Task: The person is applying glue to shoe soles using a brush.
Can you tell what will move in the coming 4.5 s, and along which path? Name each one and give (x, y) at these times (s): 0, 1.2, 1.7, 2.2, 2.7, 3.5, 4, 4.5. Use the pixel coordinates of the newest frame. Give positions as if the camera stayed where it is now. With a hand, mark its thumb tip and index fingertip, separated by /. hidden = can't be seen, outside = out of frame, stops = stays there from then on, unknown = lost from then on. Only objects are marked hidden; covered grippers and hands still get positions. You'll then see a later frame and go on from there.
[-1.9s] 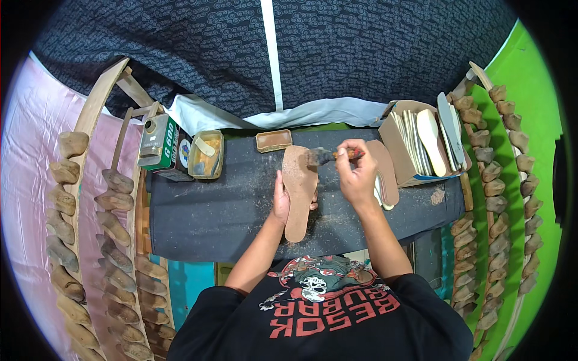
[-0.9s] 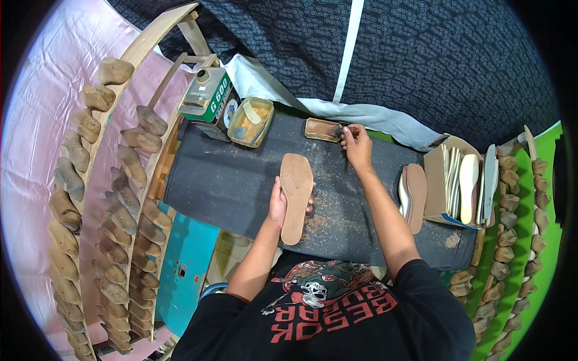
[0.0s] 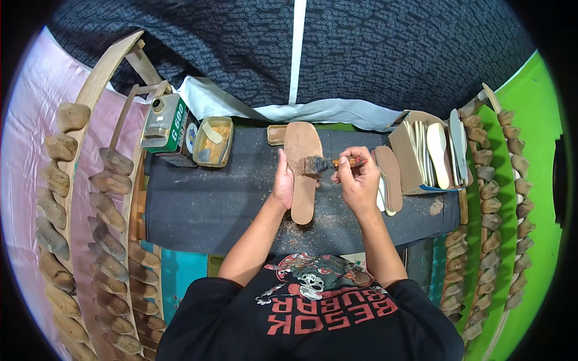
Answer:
brown shoe sole: (303, 173) (305, 174) (301, 173) (306, 174) (310, 173) (299, 172) (299, 174) (285, 173)
glue brush with orange handle: (329, 163) (341, 162) (341, 175) (341, 176) (335, 168) (326, 184) (341, 170) (341, 153)
left hand: (280, 148)/(313, 149) (282, 151)/(317, 152) (277, 151)/(309, 147) (282, 150)/(313, 148) (287, 148)/(320, 147) (277, 148)/(309, 146) (276, 150)/(308, 147) (259, 152)/(293, 151)
right hand: (340, 158)/(340, 156) (355, 159)/(357, 158) (351, 166)/(354, 167) (350, 167)/(353, 168) (343, 165)/(346, 164) (335, 176)/(337, 173) (350, 164)/(352, 163) (351, 146)/(351, 144)

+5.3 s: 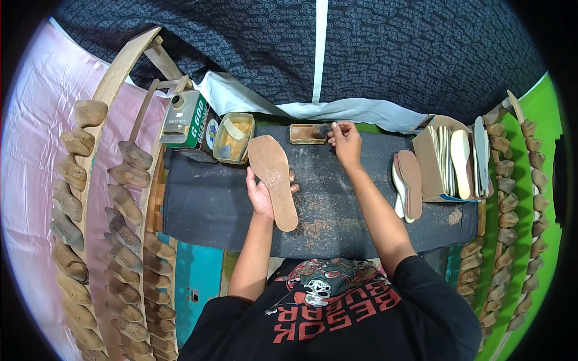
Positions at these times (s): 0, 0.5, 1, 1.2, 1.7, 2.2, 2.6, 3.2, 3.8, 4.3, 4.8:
brown shoe sole: (275, 181) (303, 160) (316, 158) (314, 155) (322, 157) (326, 159) (327, 162) (318, 157) (321, 157) (319, 157) (313, 154)
glue brush with orange handle: (331, 130) (344, 156) (349, 167) (350, 183) (355, 183) (350, 174) (357, 176) (358, 188) (354, 174) (359, 174) (356, 185)
left hand: (248, 167)/(279, 157) (277, 143)/(307, 137) (288, 139)/(320, 133) (287, 136)/(321, 133) (293, 137)/(329, 134) (300, 137)/(333, 134) (299, 138)/(331, 134) (295, 136)/(328, 135) (295, 134)/(328, 130) (295, 134)/(328, 131) (286, 132)/(322, 129)
right hand: (334, 124)/(336, 127) (362, 149)/(360, 147) (364, 161)/(363, 162) (365, 170)/(364, 171) (367, 175)/(367, 174) (366, 168)/(366, 167) (373, 170)/(374, 170) (371, 179)/(373, 177) (368, 169)/(370, 167) (370, 168)/(373, 166) (364, 177)/(367, 175)

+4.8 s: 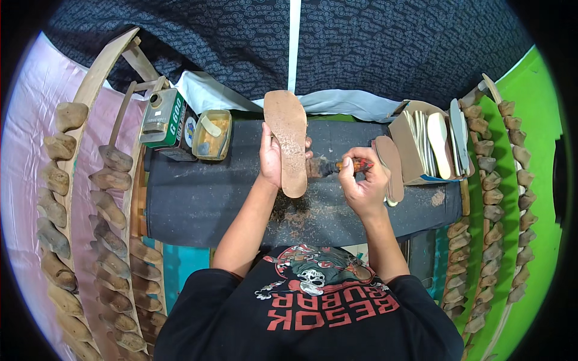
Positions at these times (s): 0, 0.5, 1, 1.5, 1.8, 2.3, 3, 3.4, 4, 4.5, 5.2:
brown shoe sole: (290, 143) (260, 146) (241, 162) (257, 148) (277, 136) (287, 132) (298, 133) (297, 135) (292, 135) (296, 134) (304, 134)
glue brush with orange handle: (335, 167) (328, 130) (302, 119) (320, 119) (308, 159) (322, 168) (327, 159) (337, 161) (342, 175) (341, 178) (334, 178)
left hand: (263, 123)/(297, 117) (230, 133)/(262, 123) (212, 154)/(240, 137) (236, 141)/(258, 130) (256, 128)/(283, 122) (265, 120)/(295, 117) (275, 123)/(306, 123) (275, 123)/(305, 121) (270, 123)/(299, 120) (272, 123)/(301, 120) (283, 121)/(313, 119)
right hand: (342, 158)/(345, 155) (335, 125)/(336, 125) (299, 115)/(305, 116) (330, 115)/(328, 113) (323, 151)/(322, 148) (337, 157)/(336, 157) (344, 150)/(343, 150) (353, 153)/(352, 153) (357, 163)/(356, 163) (352, 170)/(353, 171) (343, 178)/(348, 172)

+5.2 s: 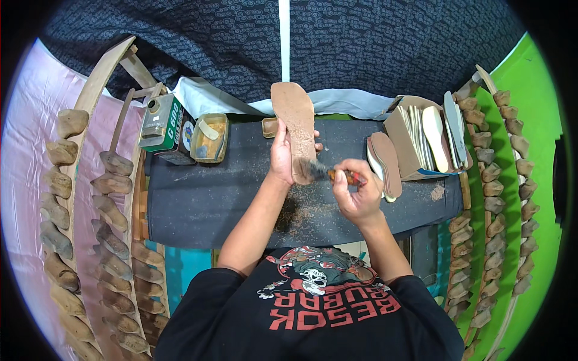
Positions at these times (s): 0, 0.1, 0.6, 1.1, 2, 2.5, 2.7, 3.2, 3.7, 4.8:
brown shoe sole: (298, 132) (296, 133) (297, 134) (299, 134) (301, 132) (301, 134) (309, 140) (307, 159) (309, 159) (258, 174)
glue brush with orange handle: (327, 172) (326, 184) (322, 182) (325, 179) (343, 168) (351, 154) (334, 149) (347, 129) (351, 126) (304, 116)
left hand: (277, 120)/(307, 117) (274, 120)/(302, 114) (274, 122)/(304, 118) (280, 123)/(309, 121) (278, 121)/(307, 117) (282, 122)/(312, 122) (289, 129)/(315, 126) (290, 149)/(316, 153) (290, 150)/(317, 154) (240, 171)/(263, 163)
right hand: (336, 173)/(341, 166) (334, 179)/(338, 173) (331, 178)/(335, 173) (335, 172)/(338, 170) (354, 157)/(354, 160) (359, 146)/(361, 147) (348, 142)/(350, 142) (360, 126)/(359, 126) (362, 123)/(361, 123) (307, 114)/(308, 113)

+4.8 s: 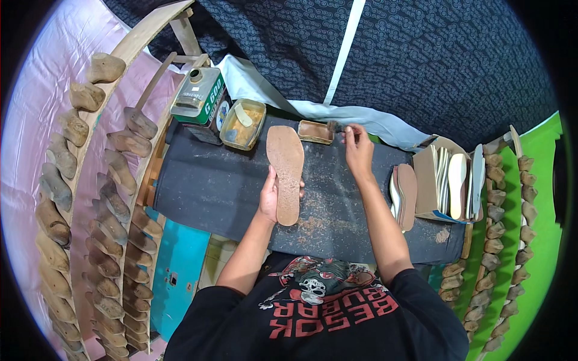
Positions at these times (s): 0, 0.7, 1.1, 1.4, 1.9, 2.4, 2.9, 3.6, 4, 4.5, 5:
brown shoe sole: (287, 174) (319, 168) (324, 171) (331, 177) (332, 178) (333, 177) (336, 179) (337, 179) (296, 167) (262, 177) (288, 168)
glue brush with orange handle: (344, 130) (372, 159) (375, 160) (389, 142) (392, 148) (393, 150) (396, 151) (399, 151) (359, 146) (336, 135) (333, 135)
left hand: (269, 166)/(294, 164) (300, 155)/(327, 163) (309, 160)/(333, 167) (316, 165)/(339, 174) (318, 167)/(341, 179) (317, 167)/(341, 177) (321, 169)/(344, 179) (321, 168)/(346, 179) (278, 157)/(303, 156) (247, 170)/(266, 163) (273, 158)/(296, 157)
right hand: (348, 129)/(348, 128) (380, 155)/(378, 155) (385, 154)/(384, 155) (395, 138)/(393, 140) (399, 140)/(396, 145) (402, 138)/(398, 144) (404, 138)/(398, 143) (404, 146)/(401, 149) (366, 141)/(362, 143) (342, 128)/(340, 133) (353, 160)/(346, 166)

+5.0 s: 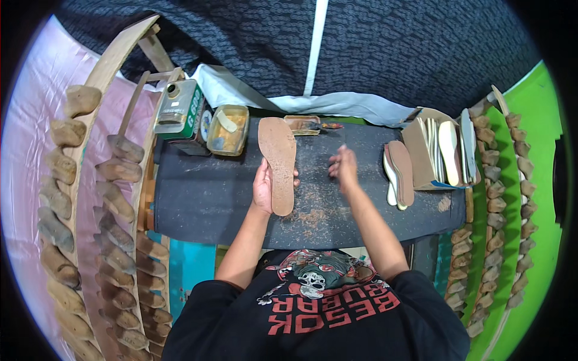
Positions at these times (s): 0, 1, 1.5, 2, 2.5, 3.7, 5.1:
brown shoe sole: (280, 165) (321, 169) (283, 218) (249, 278) (240, 312) (248, 345) (242, 318)
left hand: (264, 159)/(286, 153) (292, 167)/(307, 149) (251, 241)/(259, 213) (224, 318)/(229, 290) (224, 335)/(223, 324) (237, 359)/(241, 348) (247, 325)/(233, 326)
right hand: (343, 146)/(336, 153) (348, 190)/(332, 195) (324, 195)/(315, 204) (280, 229)/(274, 240) (251, 278)/(254, 284) (250, 335)/(244, 333) (251, 308)/(241, 309)

